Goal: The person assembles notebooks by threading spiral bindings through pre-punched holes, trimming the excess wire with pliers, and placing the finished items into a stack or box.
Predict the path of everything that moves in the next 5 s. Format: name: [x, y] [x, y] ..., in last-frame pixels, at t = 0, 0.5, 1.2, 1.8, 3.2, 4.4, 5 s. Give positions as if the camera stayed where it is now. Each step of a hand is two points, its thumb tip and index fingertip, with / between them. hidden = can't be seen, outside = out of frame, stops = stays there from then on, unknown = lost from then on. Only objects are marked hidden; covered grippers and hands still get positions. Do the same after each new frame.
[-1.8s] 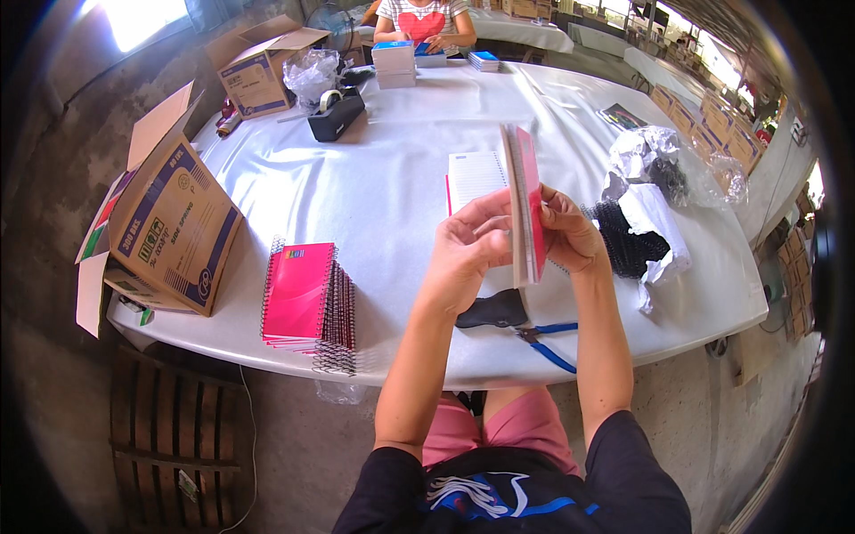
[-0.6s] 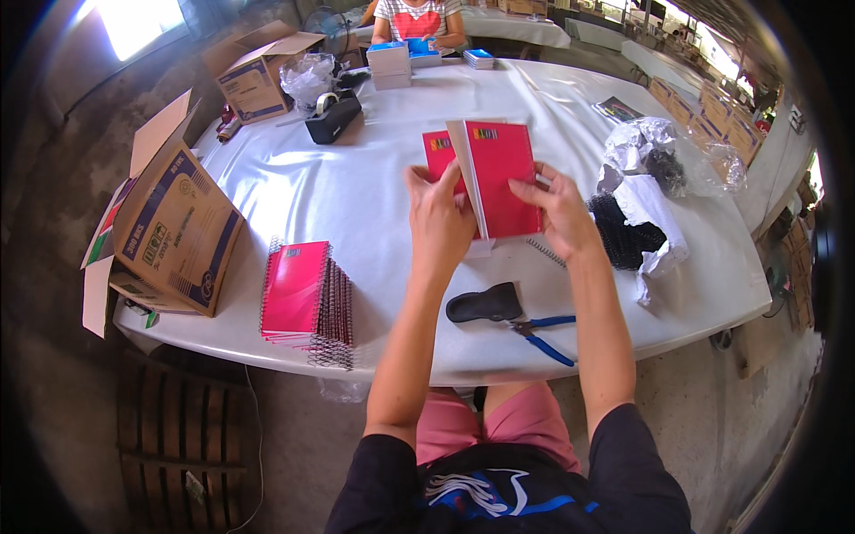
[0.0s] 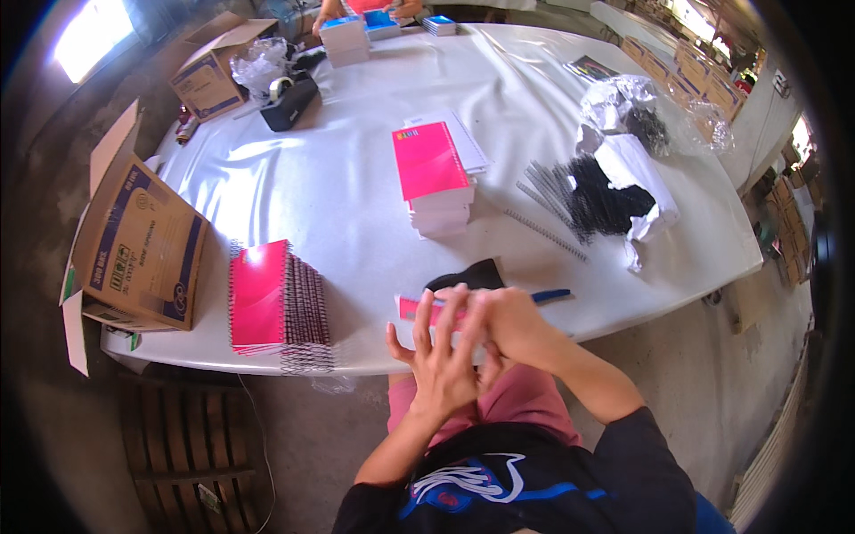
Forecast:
pink notebook: [438, 312] [451, 312] [438, 307] [441, 311] [456, 321] [460, 310] [463, 308]
black rubber pad: [468, 278] [468, 278] [468, 278] [468, 278] [500, 292] [466, 292] [435, 294]
black spiral coil: [544, 232] [523, 225] [506, 293] [496, 306] [502, 325] [496, 327] [470, 313]
left hand: [494, 340]/[475, 297] [478, 320]/[454, 308] [482, 304]/[445, 298] [482, 306]/[446, 299] [486, 326]/[442, 319] [473, 320]/[427, 295] [469, 321]/[406, 279]
right hand: [468, 317]/[455, 287] [523, 226]/[522, 200] [507, 292]/[499, 273] [499, 308]/[486, 302] [505, 304]/[493, 299] [474, 289]/[459, 284] [447, 283]/[429, 276]

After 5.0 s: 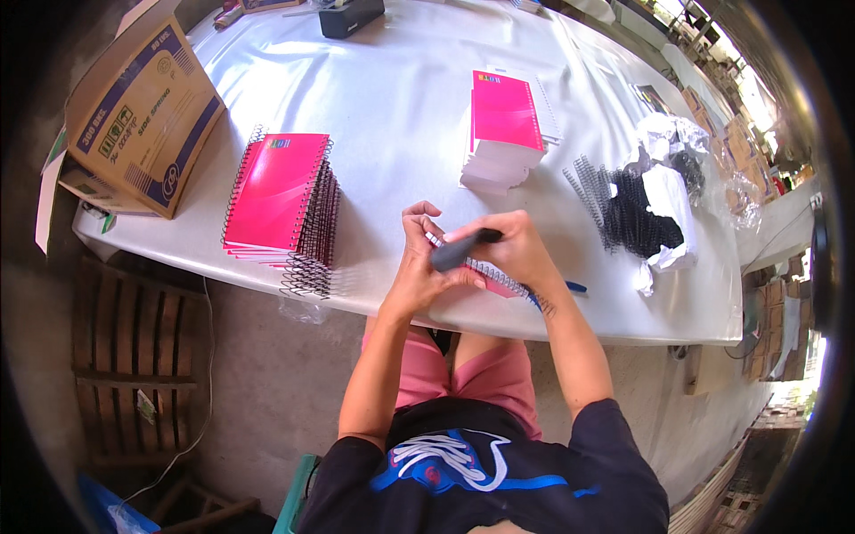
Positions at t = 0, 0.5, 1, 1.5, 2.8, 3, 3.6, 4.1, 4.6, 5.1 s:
pink notebook: [481, 272] [463, 258] [460, 258] [427, 234] [264, 193] stops
pink notebook: [506, 109] [506, 109] [506, 109] [506, 109] [506, 109] [506, 109] [506, 109] [512, 109] [547, 114] [567, 101]
black rubber pad: [464, 248] [530, 214] stops
blue-handled pliers: [554, 291] [542, 297] [487, 309] [476, 314] [555, 280] stops
black spiral coil: [502, 279] [476, 240] [470, 249] [453, 221] [231, 189] stops
left hand: [487, 287]/[434, 223] [450, 254]/[440, 243] [446, 264]/[432, 245] [440, 268]/[435, 252] [218, 232]/[232, 202] [206, 230]/[233, 194] [196, 264]/[181, 234] [511, 130]/[474, 105] [508, 137]/[479, 112] [539, 106]/[520, 90]
right hand: [476, 241]/[461, 228] [532, 309]/[552, 266] [472, 322]/[484, 285] [475, 324]/[470, 308] [308, 134]/[319, 113] [314, 92]/[293, 120] [315, 112]/[320, 93] [520, 112]/[541, 112] [552, 122]/[561, 113] [583, 115]/[576, 94]

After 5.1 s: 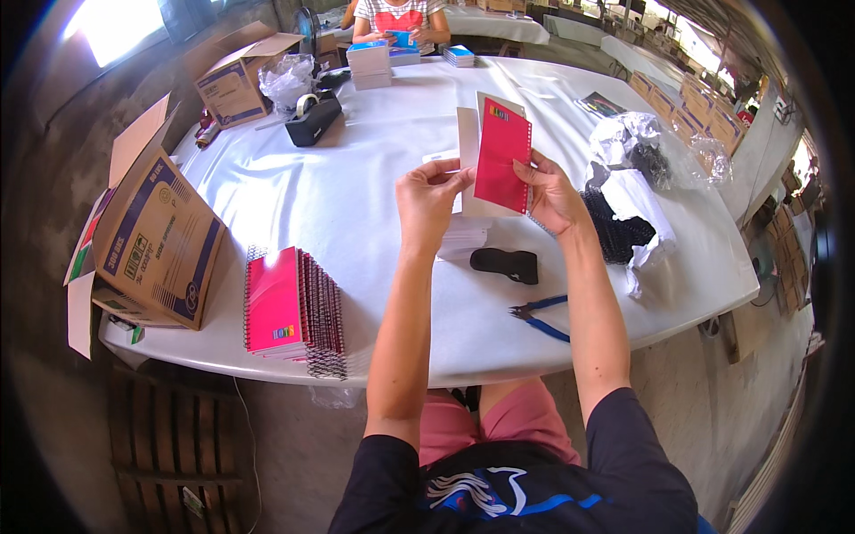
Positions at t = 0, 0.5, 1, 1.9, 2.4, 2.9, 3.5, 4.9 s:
pink notebook: [501, 156] [519, 186] [492, 174] [492, 250] [474, 322] [460, 320] stops
black spiral coil: hidden hidden hidden hidden hidden [559, 218] [526, 315] [520, 319]
left hand: [477, 171]/[460, 161] [504, 221]/[505, 192] [434, 174]/[429, 166] [387, 195]/[367, 170] [507, 317]/[481, 297] [507, 320]/[475, 313] [502, 323]/[477, 312] [501, 326]/[469, 311]
right hand: [519, 163]/[510, 145] [535, 193]/[508, 159] [517, 181]/[504, 165] [507, 263]/[511, 196] [550, 238]/[555, 215] [566, 235]/[554, 208] [517, 319]/[509, 313] [513, 321]/[511, 307]

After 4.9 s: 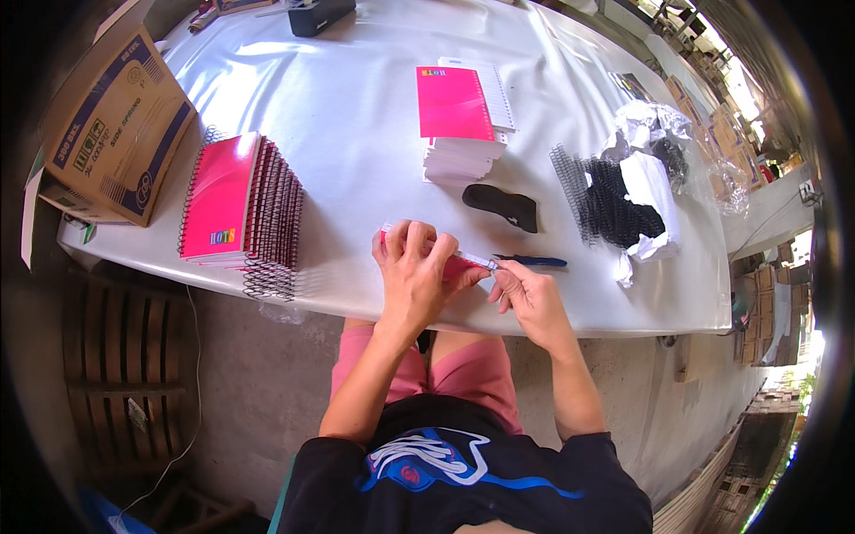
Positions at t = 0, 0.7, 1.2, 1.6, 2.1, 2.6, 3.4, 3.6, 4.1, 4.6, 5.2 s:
pink notebook: [438, 260] [455, 271] [452, 269] [439, 258] [451, 268] [445, 268] [466, 274] [471, 261] [478, 263] [437, 222] [459, 200]
black rubber pad: [501, 206] [501, 201] [503, 252] [480, 246] [456, 235] [419, 234] [449, 226] [529, 200] [530, 220] stops
blue-handled pliers: [526, 264] [526, 264] [526, 264] [526, 264] [526, 264] [526, 264] [526, 264] [526, 264] [574, 262] [477, 304] [493, 315]
black spiral coil: [505, 271] [518, 282] [517, 293] [507, 290] [481, 284] [437, 295] [453, 281] [462, 252] [490, 256] [456, 209] [466, 201]
left hand: [482, 273]/[451, 248] [482, 281]/[446, 260] [483, 287]/[446, 263] [473, 288]/[433, 245] [465, 274]/[415, 222] [444, 277]/[382, 220] [467, 280]/[420, 216] [450, 243]/[429, 218] [454, 261]/[441, 247] [445, 263]/[429, 255] [468, 258]/[446, 258]
right hand: [498, 272]/[498, 255] [525, 222]/[514, 195] [507, 263]/[492, 255] [493, 257]/[480, 243] [462, 244]/[459, 237] [448, 241]/[441, 229] [475, 226]/[471, 211] [544, 219]/[553, 188] [567, 274]/[577, 246] [466, 329]/[471, 285] [483, 332]/[472, 294]

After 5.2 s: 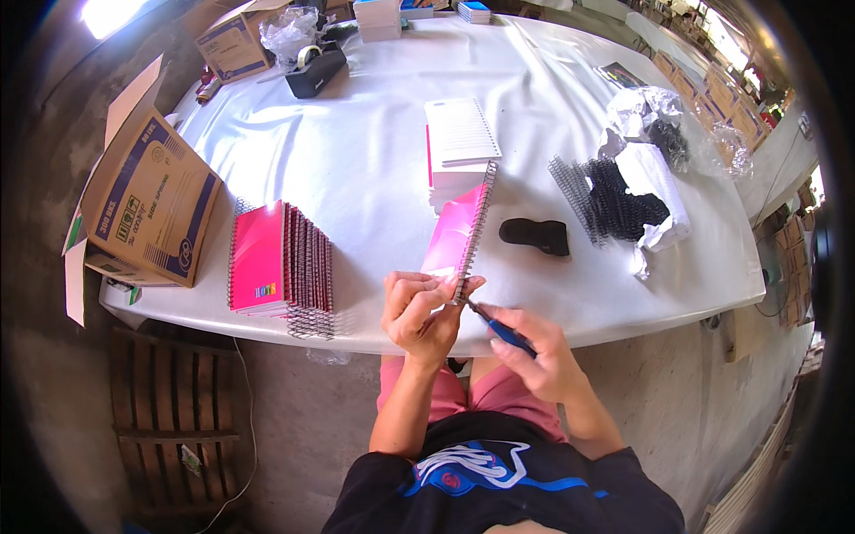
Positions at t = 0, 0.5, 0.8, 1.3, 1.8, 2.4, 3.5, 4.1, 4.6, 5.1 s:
pink notebook: [456, 235] [273, 250] [245, 330] [246, 247] [264, 257] stops
blue-handled pliers: [502, 330] [523, 279] [528, 271] stops
black spiral coil: [477, 230] [217, 244] [262, 302] [289, 227] [299, 247] stops
left hand: [476, 283]/[453, 287] [218, 301]/[192, 301] [214, 323]/[169, 296] [162, 294]/[166, 266] [254, 286]/[244, 257] [156, 276]/[165, 251] [340, 385]/[349, 356] [500, 433]/[509, 423] [498, 352]/[496, 339] [496, 349]/[497, 329]
right hand: [497, 346]/[483, 314] [521, 295]/[521, 265] [480, 298]/[474, 224] [262, 216]/[270, 150] [282, 235]/[305, 186] [462, 311]/[467, 305] [456, 361]/[463, 343] [479, 492]/[490, 495] [463, 518]/[473, 516] [463, 516]/[489, 522]

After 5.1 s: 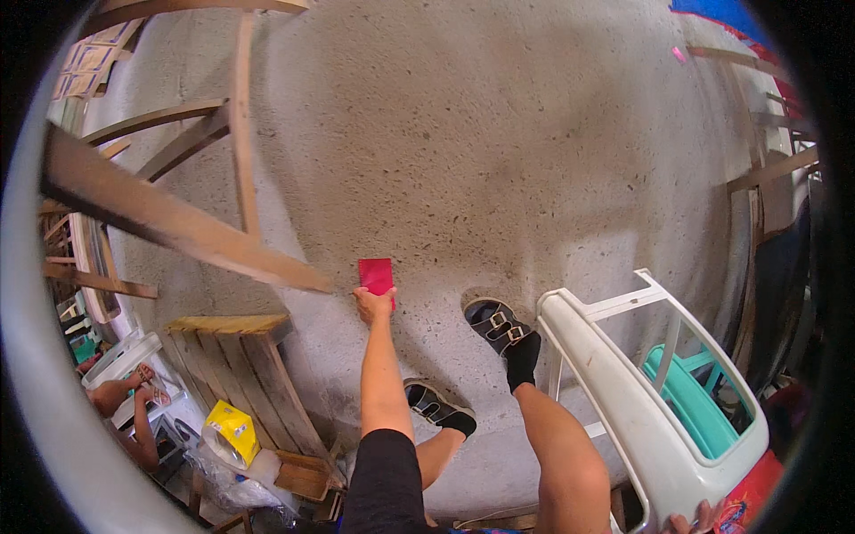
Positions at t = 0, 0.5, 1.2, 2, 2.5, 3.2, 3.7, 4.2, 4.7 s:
pink cover sheet: [375, 278] [376, 281] [482, 453] outside outside outside hidden hidden hidden
left hand: [394, 286]/[361, 287] [396, 292]/[355, 291] [491, 433]/[486, 426] outside outside outside unknown
right hand: outside/[684, 523] [646, 529]/[671, 505] [649, 491]/[653, 486] [642, 431]/[637, 417] [587, 453]/[585, 434] unknown

